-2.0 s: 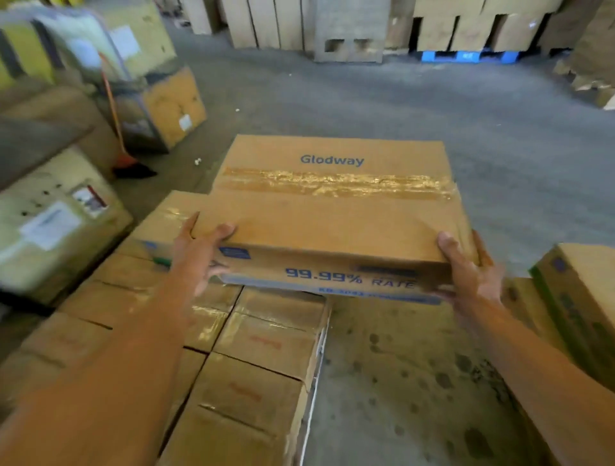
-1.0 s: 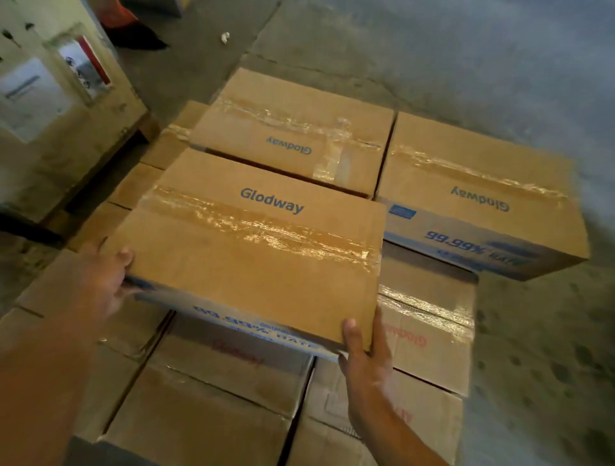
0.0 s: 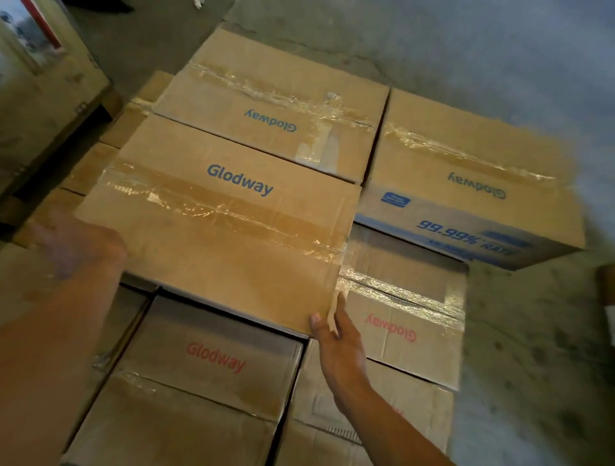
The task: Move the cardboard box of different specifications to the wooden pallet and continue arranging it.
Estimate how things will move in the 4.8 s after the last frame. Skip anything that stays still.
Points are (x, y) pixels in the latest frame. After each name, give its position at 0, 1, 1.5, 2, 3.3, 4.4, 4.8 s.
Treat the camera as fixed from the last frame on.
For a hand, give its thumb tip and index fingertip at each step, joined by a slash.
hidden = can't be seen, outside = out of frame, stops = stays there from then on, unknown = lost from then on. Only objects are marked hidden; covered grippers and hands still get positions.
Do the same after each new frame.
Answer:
Glodway cardboard box with blue print: (226, 216) hidden hidden hidden (207, 211) stops
Glodway box with yellow stripe and white label: hidden hidden hidden hidden hidden (504, 311) (478, 303)

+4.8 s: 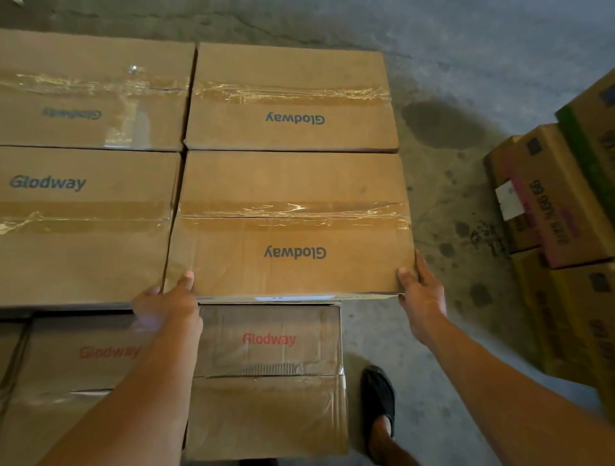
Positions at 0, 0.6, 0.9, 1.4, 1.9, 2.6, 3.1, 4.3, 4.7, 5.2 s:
Glodway box with yellow stripe and white label: (293, 226) (290, 224) (291, 227) (269, 225) stops
Glodway box with blue stripe: outside outside outside outside outside outside hidden outside outside (8, 423)
right hand: (400, 266)/(417, 252) (399, 266)/(418, 250) (400, 264)/(420, 248) outside unknown

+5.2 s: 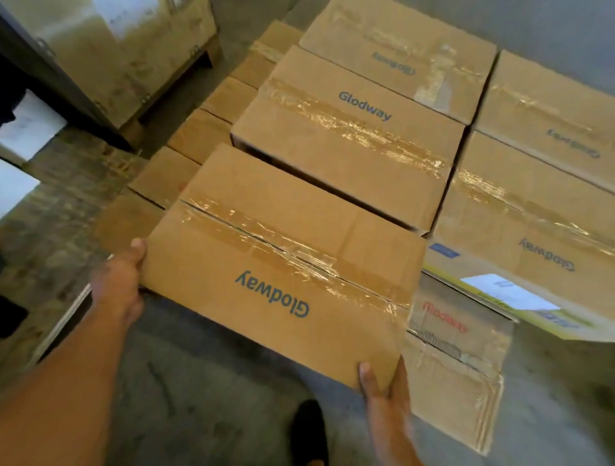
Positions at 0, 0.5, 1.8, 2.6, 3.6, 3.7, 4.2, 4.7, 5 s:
Glodway box with blue stripe: (283, 267) (287, 249) hidden hidden hidden hidden (334, 283) stops
Glodway box with pink stripe: outside outside outside outside hidden hidden hidden outside (576, 428)
left hand: (146, 238)/(146, 242) (152, 222)/(155, 232) unknown
right hand: (359, 356)/(393, 342) (352, 344)/(384, 331) unknown

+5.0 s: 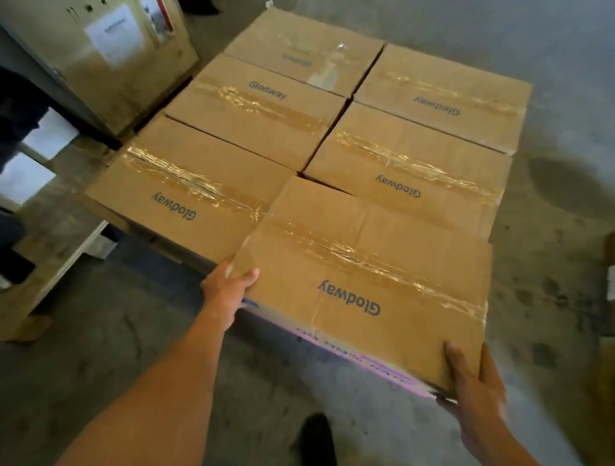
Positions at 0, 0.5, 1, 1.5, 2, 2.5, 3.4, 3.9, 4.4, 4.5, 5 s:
Glodway box with pink stripe: (363, 283) (345, 265) (346, 266) (344, 268) (340, 265) stops
left hand: (258, 268)/(243, 251) (265, 263)/(238, 263) (268, 269)/(237, 257) (272, 272)/(234, 269) (405, 213)/(381, 185) outside outside outside outside outside outside
right hand: (449, 342)/(473, 334) (421, 336)/(450, 328) (418, 344)/(452, 338) (422, 346)/(454, 340) outside unknown

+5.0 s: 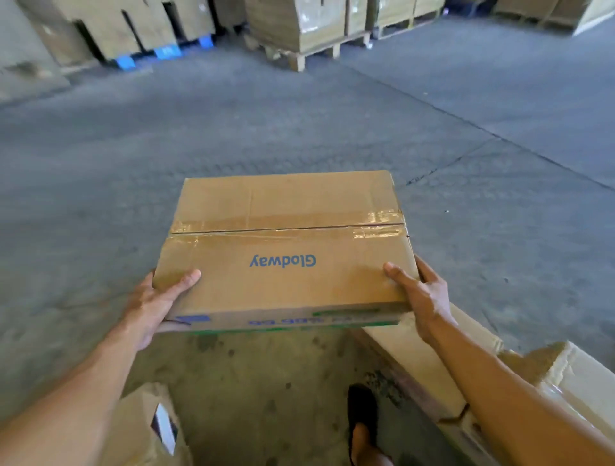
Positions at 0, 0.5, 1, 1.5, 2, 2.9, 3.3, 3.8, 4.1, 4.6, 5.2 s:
Glodway box with green stripe: (286, 250) (66, 288) outside outside outside outside stops
creased Glodway cardboard box: (567, 389) (567, 389) (567, 389) (567, 389) (567, 389) (567, 389) (567, 389) (567, 389) (567, 389) (572, 447) outside
left hand: (199, 274)/(182, 269) outside outside outside outside outside (352, 312)/(316, 272) (568, 353)/(549, 310) (582, 443)/(539, 374) (562, 444)/(517, 419) outside/(521, 439)
right hand: (385, 263)/(399, 252) (175, 255)/(190, 227) outside/(30, 442) outside outside (130, 437)/(162, 384) (489, 304)/(506, 277) outside outside outside outside

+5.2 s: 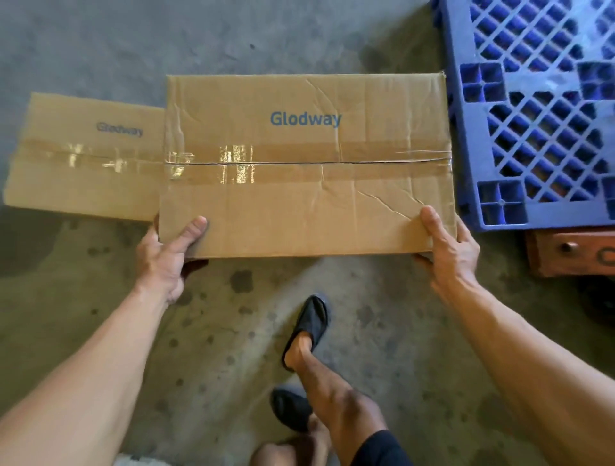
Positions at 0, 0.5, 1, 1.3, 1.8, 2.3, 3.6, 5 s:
Glodway box with pink print: (86, 157) (86, 157) (86, 157) (86, 157) (86, 157) (86, 157) (86, 157) (120, 164)
right hand: (425, 208)/(439, 205) (57, 260)/(191, 180) unknown

